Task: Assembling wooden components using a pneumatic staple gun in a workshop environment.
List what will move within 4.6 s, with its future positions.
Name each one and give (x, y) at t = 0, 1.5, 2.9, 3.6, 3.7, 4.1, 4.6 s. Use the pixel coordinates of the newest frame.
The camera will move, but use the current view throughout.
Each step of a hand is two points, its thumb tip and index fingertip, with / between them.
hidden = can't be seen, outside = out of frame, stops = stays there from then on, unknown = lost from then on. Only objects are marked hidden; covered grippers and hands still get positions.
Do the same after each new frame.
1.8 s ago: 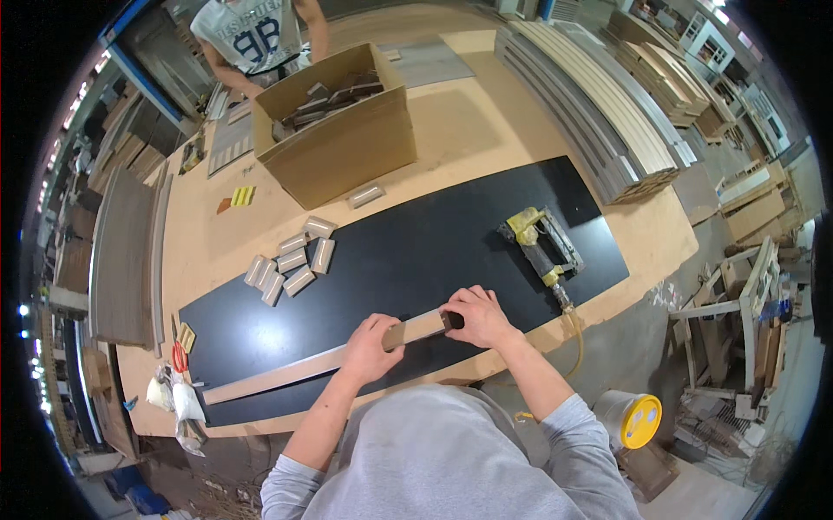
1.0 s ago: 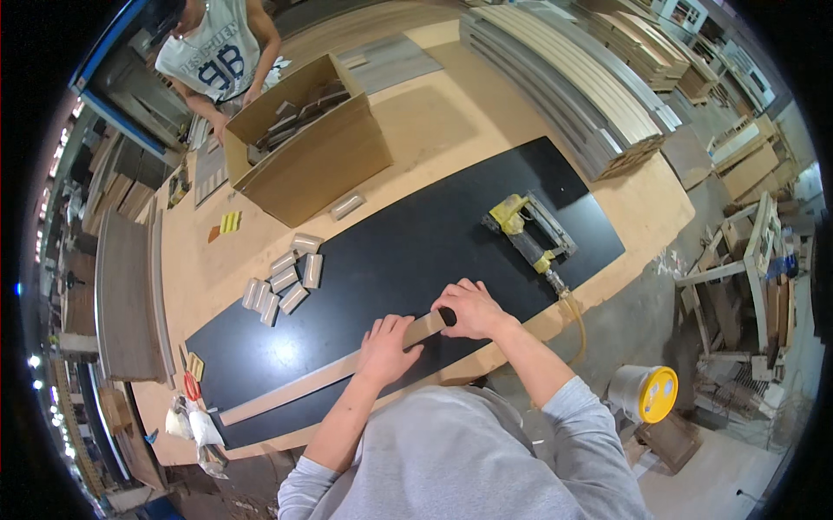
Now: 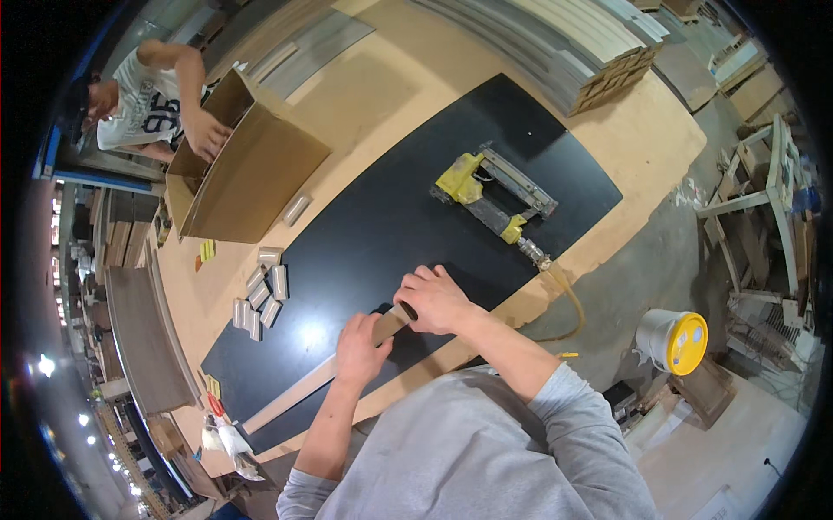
yellow pneumatic staple gun: (495, 195) (501, 187) (445, 310) (440, 308) (438, 314) (429, 327) (416, 329)
left hand: (389, 341)/(380, 318) (405, 331)/(394, 310) (413, 322)/(403, 306) (404, 332)/(388, 313) (402, 334)/(387, 316) (406, 338)/(389, 320) (408, 342)/(392, 322)
right hand: (418, 319)/(403, 304) (479, 203)/(479, 154) (421, 333)/(410, 293) (411, 331)/(402, 285) (410, 337)/(401, 291) (407, 350)/(395, 306) (395, 358)/(388, 315)

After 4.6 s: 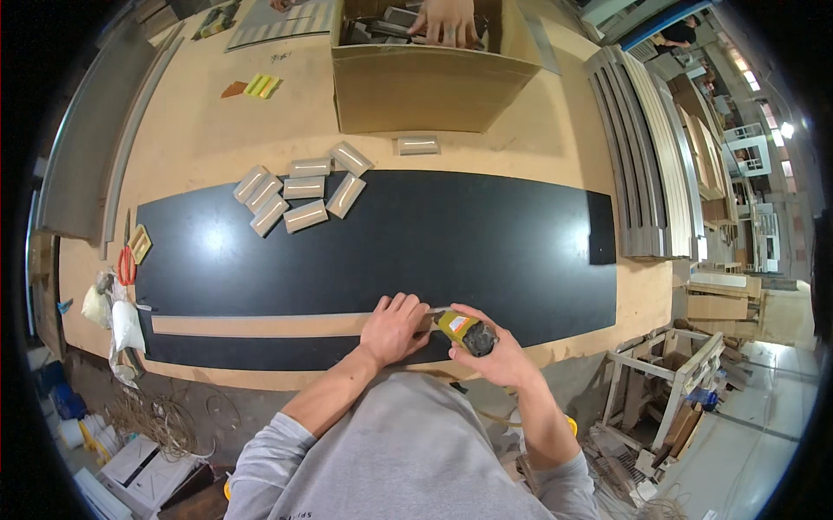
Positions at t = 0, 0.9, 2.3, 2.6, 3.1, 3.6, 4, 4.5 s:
long grey and tan wooden strip: (302, 325) (307, 324) (298, 343) (293, 345) (299, 342) (118, 250) (361, 273) (324, 306)
yellow pneumatic staple gun: (469, 334) (469, 342) (530, 291) (530, 291) (530, 291) (530, 291) (543, 279) (546, 262)
left hand: (425, 335)/(425, 310) (425, 334)/(426, 310) (390, 358)/(398, 339) (383, 354)/(387, 333) (324, 354)/(338, 342) (153, 336)/(200, 238) (330, 311)/(313, 277) (345, 325)/(342, 286)
right hand: (452, 354)/(455, 310) (454, 360)/(459, 314) (434, 353)/(431, 326) (426, 353)/(421, 331) (446, 350)/(444, 335) (395, 351)/(402, 324) (516, 293)/(530, 275) (459, 214)/(468, 188)

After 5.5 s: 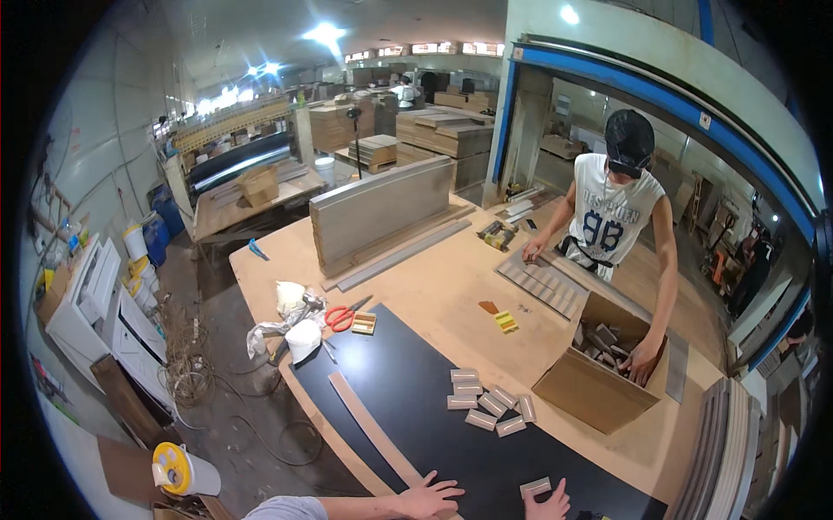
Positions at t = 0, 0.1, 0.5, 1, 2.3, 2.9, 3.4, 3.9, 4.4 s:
long grey and tan wooden strip: (383, 446) (382, 446) (383, 438) (393, 461) (462, 506) (468, 509) stops
small wooden block: (535, 487) (534, 485) (530, 493) outside outside outside stops
left hand: outside/(455, 508) outside/(454, 509) (433, 518)/(452, 508) outside outside stops
right hand: (523, 496)/(563, 479) (516, 491)/(560, 477) (528, 497)/(551, 479) outside outside outside outside outside outside

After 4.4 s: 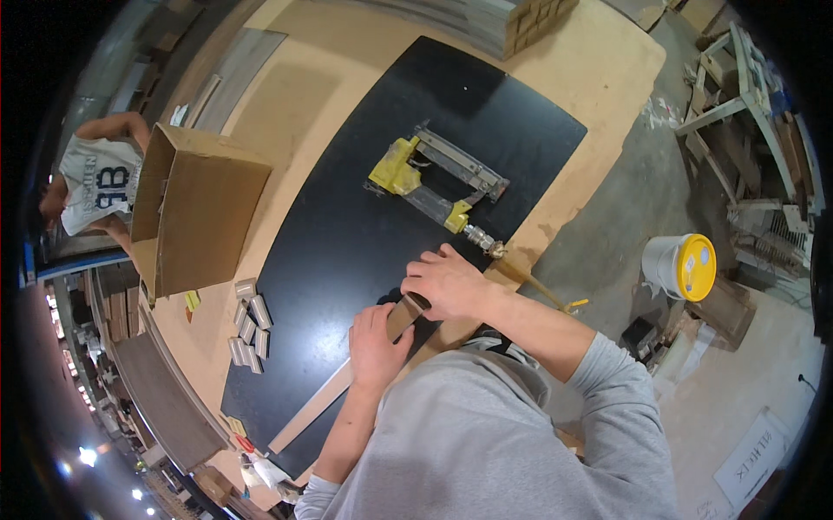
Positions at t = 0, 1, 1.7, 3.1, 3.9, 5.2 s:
yellow pneumatic staple gun: (436, 177) (432, 170) (445, 294) (452, 291) (451, 335) (440, 352)
left hand: (408, 331)/(392, 307) (413, 326)/(396, 304) (427, 317)/(410, 297) (427, 316)/(410, 296) (414, 338)/(396, 320) (414, 343)/(394, 323)
right hand: (430, 312)/(411, 293) (415, 209)/(408, 164) (442, 321)/(409, 286) (448, 324)/(415, 281) (442, 369)/(411, 321) (427, 382)/(397, 333)

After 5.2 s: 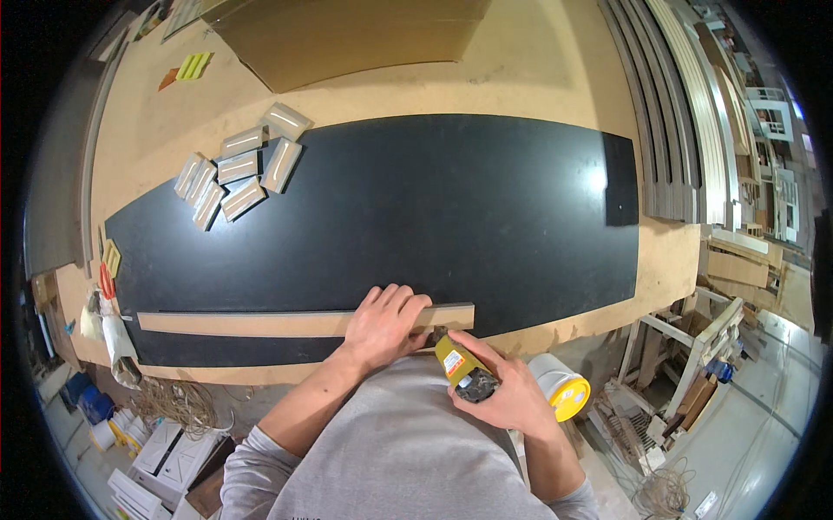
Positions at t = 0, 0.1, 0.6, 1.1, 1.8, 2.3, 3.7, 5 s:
long grey and tan wooden strip: (302, 324) (302, 324) (300, 324) (293, 329) (271, 313) (238, 309) (677, 94) (670, 85)
yellow pneumatic staple gun: (465, 368) (465, 369) (467, 358) (551, 250) stops
left hand: (419, 332)/(424, 305) (419, 332)/(424, 305) (419, 328)/(423, 300) (363, 333)/(355, 311) (265, 337)/(274, 332) (208, 316)/(217, 295) (419, 284)/(400, 251) (419, 292)/(405, 257)
right hand: (455, 394)/(455, 333) (455, 395)/(454, 336) (460, 382)/(463, 323) (488, 296)/(505, 257) (464, 331)/(461, 307) (459, 353)/(460, 324) (658, 225)/(670, 215) (666, 197)/(691, 196)

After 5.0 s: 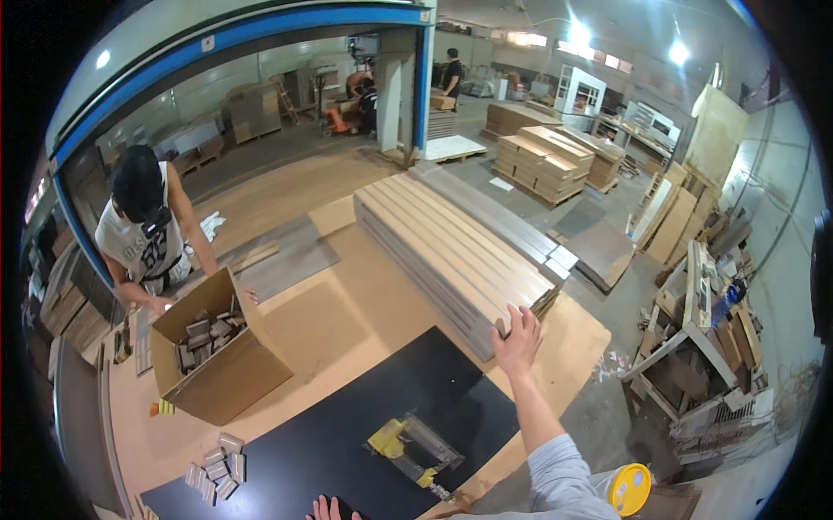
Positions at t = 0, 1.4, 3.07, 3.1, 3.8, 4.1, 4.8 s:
long grey and tan wooden strip: (111, 435) (111, 435) (121, 448) (121, 449) (131, 485) outside outside
left hand: (357, 514)/(334, 497) (366, 513)/(352, 500) (148, 496)/(144, 495) (148, 493)/(146, 493) outside outside outside
right hand: (492, 332)/(507, 309) (377, 496)/(377, 468) (331, 517)/(327, 494) (332, 518)/(327, 495) outside outside (379, 501)/(362, 477)

